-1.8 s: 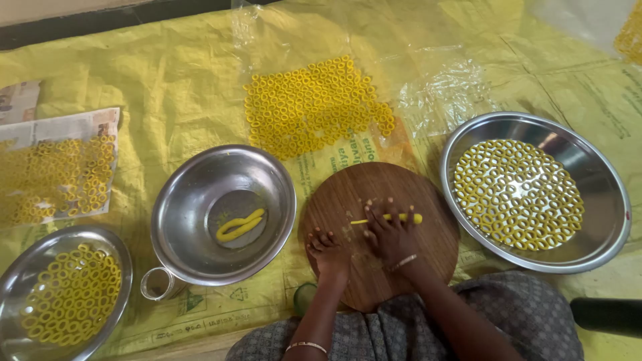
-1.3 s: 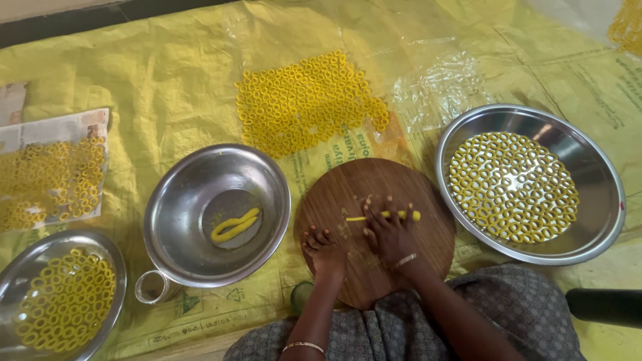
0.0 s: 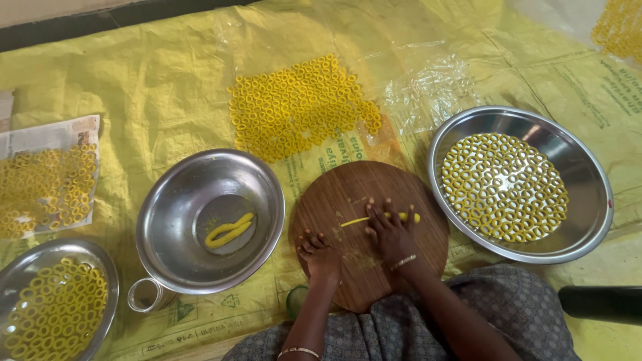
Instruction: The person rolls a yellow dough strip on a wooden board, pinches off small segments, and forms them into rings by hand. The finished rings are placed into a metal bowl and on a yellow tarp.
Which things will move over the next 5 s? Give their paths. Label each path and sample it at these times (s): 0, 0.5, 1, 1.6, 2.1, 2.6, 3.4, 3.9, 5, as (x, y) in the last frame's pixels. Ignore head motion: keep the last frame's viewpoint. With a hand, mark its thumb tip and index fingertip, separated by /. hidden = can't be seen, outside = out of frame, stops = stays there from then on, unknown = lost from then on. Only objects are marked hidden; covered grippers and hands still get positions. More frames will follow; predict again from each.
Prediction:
right hand: (368, 230)/(370, 205) (372, 228)/(374, 205) (378, 230)/(380, 206) (376, 228)/(382, 204) (380, 226)/(385, 201) (381, 226)/(387, 200) (390, 244)/(395, 217) (392, 245)/(398, 217) (399, 236)/(407, 208)

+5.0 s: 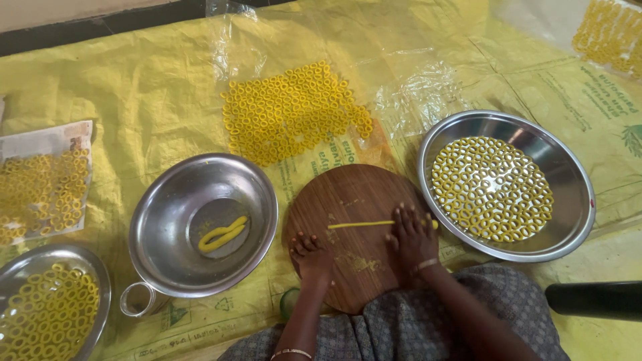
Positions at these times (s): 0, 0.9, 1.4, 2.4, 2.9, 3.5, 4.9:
yellow dough strip: (385, 223) (376, 219) (394, 227) (403, 227) (416, 225) stops
small yellow dough ring: hidden hidden hidden hidden (363, 239) (360, 242) (340, 246)
left hand: (327, 286)/(314, 250) (319, 236)/(319, 221) (337, 237)/(336, 235) (357, 230)/(355, 231) (361, 229)/(363, 233) (361, 238)/(360, 231) (342, 241)/(341, 239)
right hand: (390, 236)/(398, 209) (421, 217)/(415, 209) (371, 245)/(366, 241) (376, 235)/(375, 230) (370, 239)/(365, 235) (385, 246)/(368, 223) (372, 244)/(369, 237)

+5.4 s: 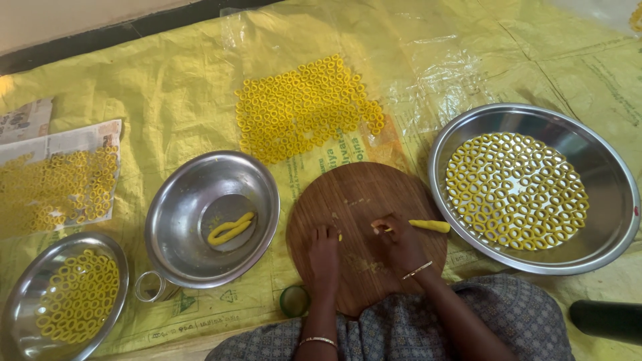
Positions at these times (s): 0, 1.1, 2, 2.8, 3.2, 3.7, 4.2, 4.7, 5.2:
small yellow dough ring: (339, 237) (328, 236) stops
left hand: (333, 239)/(334, 230) (321, 228)/(318, 224) (389, 219)/(389, 219) (352, 229)/(357, 227) (360, 225)/(363, 224) stops
right hand: (376, 232)/(375, 224) (386, 227)/(386, 220) (410, 226)/(408, 223) (373, 236)/(369, 232) (375, 237)/(372, 229) (376, 235)/(373, 229) stops

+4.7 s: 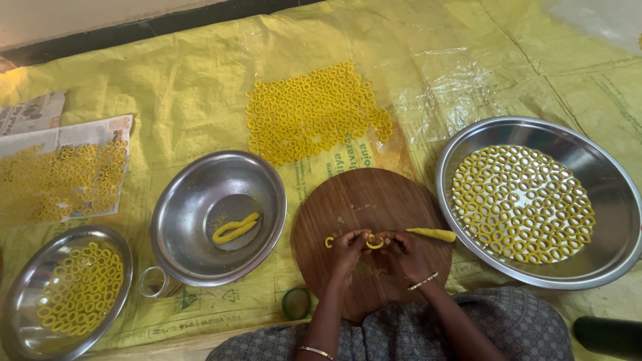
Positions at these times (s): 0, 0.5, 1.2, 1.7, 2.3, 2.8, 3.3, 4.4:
left hand: (367, 231)/(370, 231) (366, 231)/(370, 232) (368, 234)/(369, 233) (370, 236)/(369, 232) (370, 236)/(371, 234) (373, 236)/(375, 235) (372, 236)/(375, 236) (365, 249)/(373, 228)

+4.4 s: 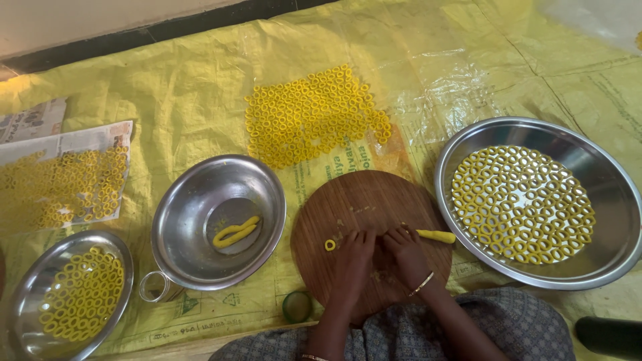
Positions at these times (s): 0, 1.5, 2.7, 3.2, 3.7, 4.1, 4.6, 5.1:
left hand: (364, 251)/(372, 230) (359, 240)/(360, 240) (358, 241)/(363, 239) (359, 241)/(362, 240) (361, 244)/(363, 243) (360, 243)/(363, 243) (358, 241)/(361, 240) (361, 247)/(360, 246)
right hand: (384, 254)/(380, 241) (373, 251)/(370, 244) (378, 248)/(368, 243) (378, 247)/(368, 242) (377, 248)/(370, 245) (376, 248)/(369, 244) (377, 247)/(369, 243) (370, 252)/(367, 244)

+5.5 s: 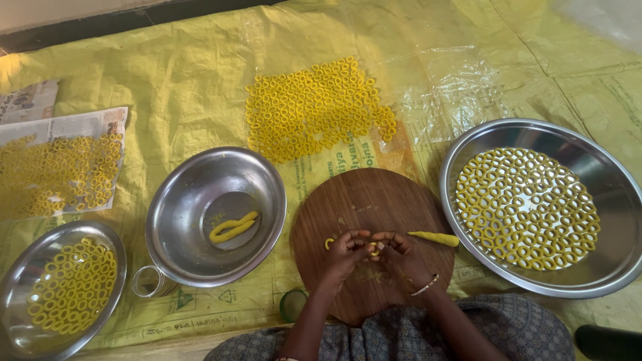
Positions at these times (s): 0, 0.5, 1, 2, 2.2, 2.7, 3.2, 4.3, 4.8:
small yellow dough ring: (329, 244) (329, 244) (329, 244) (329, 244) (334, 243) (361, 234) (379, 237) stops
small yellow dough ring: (374, 249) (372, 247) (323, 240) hidden hidden (315, 239) stops
left hand: (373, 246)/(368, 236) (367, 244)/(365, 239) (318, 240)/(318, 237) (320, 237)/(322, 227) (323, 247)/(331, 236) (358, 236)/(353, 233) (377, 244)/(372, 243) (372, 244)/(372, 239) (372, 240)/(372, 239)
right hand: (381, 245)/(374, 239) (380, 246)/(376, 239) (400, 237)/(393, 230) (405, 231)/(400, 225) (406, 233)/(399, 225) (377, 250)/(374, 245) (386, 241)/(382, 237) (381, 244)/(378, 240) (380, 246)/(377, 240)

